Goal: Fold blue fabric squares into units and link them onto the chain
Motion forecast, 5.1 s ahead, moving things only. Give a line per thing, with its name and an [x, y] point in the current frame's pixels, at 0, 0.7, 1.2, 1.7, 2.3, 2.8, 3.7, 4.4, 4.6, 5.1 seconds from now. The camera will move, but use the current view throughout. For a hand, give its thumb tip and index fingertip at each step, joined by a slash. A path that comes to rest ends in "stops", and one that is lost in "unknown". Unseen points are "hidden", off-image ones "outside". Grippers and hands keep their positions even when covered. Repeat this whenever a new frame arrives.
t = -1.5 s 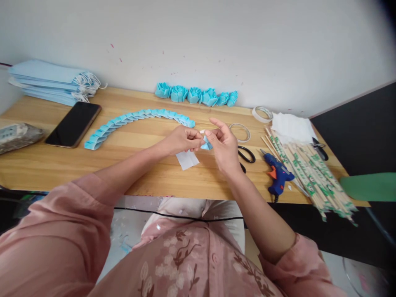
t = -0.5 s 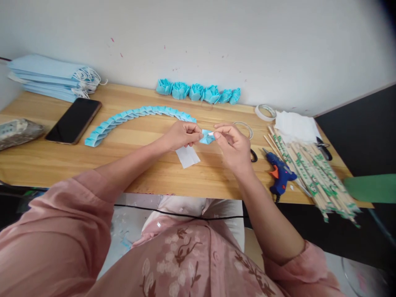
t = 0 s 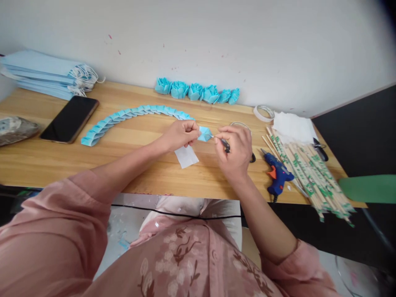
folded blue fabric square: [204, 134] [207, 131] [207, 130] [206, 130] [205, 132] [210, 129] [213, 135] [214, 140] [214, 140] [208, 133]
left hand: [199, 134]/[196, 137] [203, 135]/[198, 138] [203, 133]/[197, 138] [205, 134]/[198, 139] [205, 134]/[199, 138] [209, 131]/[200, 137] [208, 137]/[200, 140] [212, 142]/[202, 146] [209, 143]/[202, 146] [204, 134]/[196, 137]
right hand: [217, 138]/[215, 139] [217, 140]/[215, 143] [215, 138]/[214, 141] [213, 136]/[211, 140] [211, 137]/[206, 142] [230, 131]/[231, 120] [210, 139]/[211, 126] [214, 140]/[211, 130] [211, 139]/[208, 131] [258, 139]/[254, 131]

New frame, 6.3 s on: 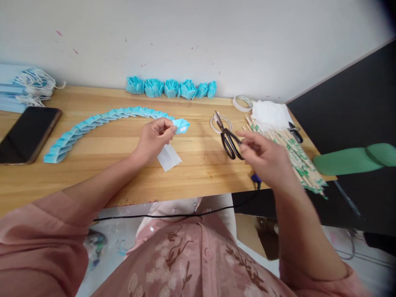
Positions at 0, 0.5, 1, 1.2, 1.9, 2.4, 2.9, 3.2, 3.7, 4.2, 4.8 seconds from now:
folded blue fabric square: [181, 126] [181, 127] [181, 127] [180, 127] [181, 127] [180, 127] [182, 128] [188, 138] [185, 132] [194, 144] [200, 154]
black-handled scissors: [227, 138] [213, 146] [210, 149] [210, 149] [210, 149] [210, 149] [210, 149] [212, 146] [211, 147] [195, 133] [188, 149]
left hand: [178, 129]/[171, 134] [176, 129]/[170, 135] [176, 129]/[171, 134] [176, 129]/[171, 134] [176, 130]/[171, 134] [176, 130]/[171, 134] [177, 131]/[173, 135] [184, 140]/[178, 142] [184, 134]/[177, 138] [191, 146]/[185, 148] [191, 154]/[189, 158]
right hand: [239, 147]/[231, 135] [225, 139]/[218, 135] [205, 134]/[204, 136] [205, 133]/[203, 136] [206, 135]/[204, 136] [203, 134]/[204, 137] [206, 133]/[202, 135] [210, 135]/[208, 130] [219, 157]/[214, 144] [197, 150]/[202, 126] [218, 131]/[210, 125]

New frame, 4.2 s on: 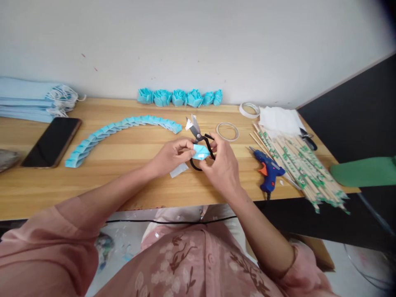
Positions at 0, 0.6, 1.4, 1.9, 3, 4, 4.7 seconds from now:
folded blue fabric square: [200, 152] [207, 161] [210, 176] [210, 176] [209, 173] stops
black-handled scissors: [201, 141] [195, 157] [198, 169] stops
left hand: [197, 154]/[192, 155] [197, 161]/[195, 166] [200, 174]/[200, 178] [199, 175]/[199, 179] [198, 172]/[198, 176] stops
right hand: [203, 157]/[208, 134] [224, 140]/[216, 133] [204, 143]/[203, 150] [211, 142]/[202, 140] [208, 141]/[208, 144] [209, 141]/[207, 143] [226, 133]/[227, 134]

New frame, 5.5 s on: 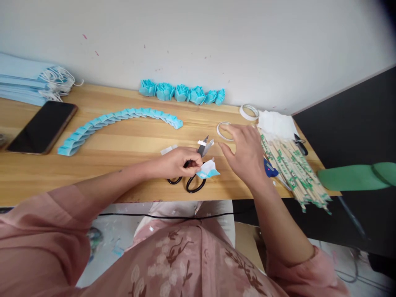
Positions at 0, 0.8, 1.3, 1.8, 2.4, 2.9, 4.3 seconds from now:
folded blue fabric square: [208, 170] [208, 169] [208, 168] [212, 156] [214, 140] [205, 142] [198, 151]
black-handled scissors: [196, 166] [194, 167] [194, 165] [203, 155] [204, 160] stops
left hand: [199, 168]/[197, 173] [195, 170]/[194, 173] [197, 168]/[194, 171] [204, 157]/[201, 159] [206, 142]/[202, 146] [198, 146]/[193, 149] [199, 151]/[193, 153]
right hand: [221, 142]/[219, 131] [206, 141]/[203, 145] [213, 137]/[212, 139] [249, 135]/[246, 136] [232, 149]/[232, 150] [230, 129]/[225, 124] [204, 148]/[208, 122]

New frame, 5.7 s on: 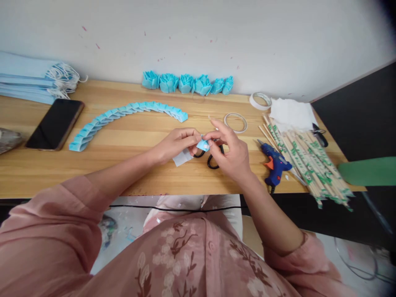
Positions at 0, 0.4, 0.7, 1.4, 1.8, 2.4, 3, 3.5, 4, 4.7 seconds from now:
right hand: [211, 143]/[207, 119] [211, 142]/[206, 120] [208, 139]/[215, 113] [202, 139]/[209, 115] [219, 136]/[221, 111] [221, 143]/[206, 139] [217, 142]/[202, 142] [218, 142]/[201, 144] [217, 142]/[201, 144] [213, 143]/[200, 147]

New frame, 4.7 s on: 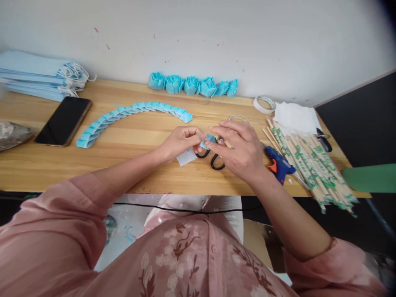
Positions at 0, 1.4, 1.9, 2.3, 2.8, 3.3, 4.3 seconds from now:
folded blue fabric square: [208, 141] [208, 146] [211, 142] [211, 142] [210, 139] [208, 130] [204, 130]
left hand: [207, 137]/[202, 145] [213, 145]/[202, 148] [212, 133]/[208, 148] [215, 145]/[204, 145] [209, 143]/[201, 144] [206, 135]/[198, 137] [204, 126]/[199, 131]
right hand: [218, 143]/[204, 147] [209, 143]/[206, 125] [213, 138]/[213, 115] [210, 138]/[211, 115] [211, 136]/[213, 112] [214, 135]/[214, 119] [207, 138]/[209, 114]

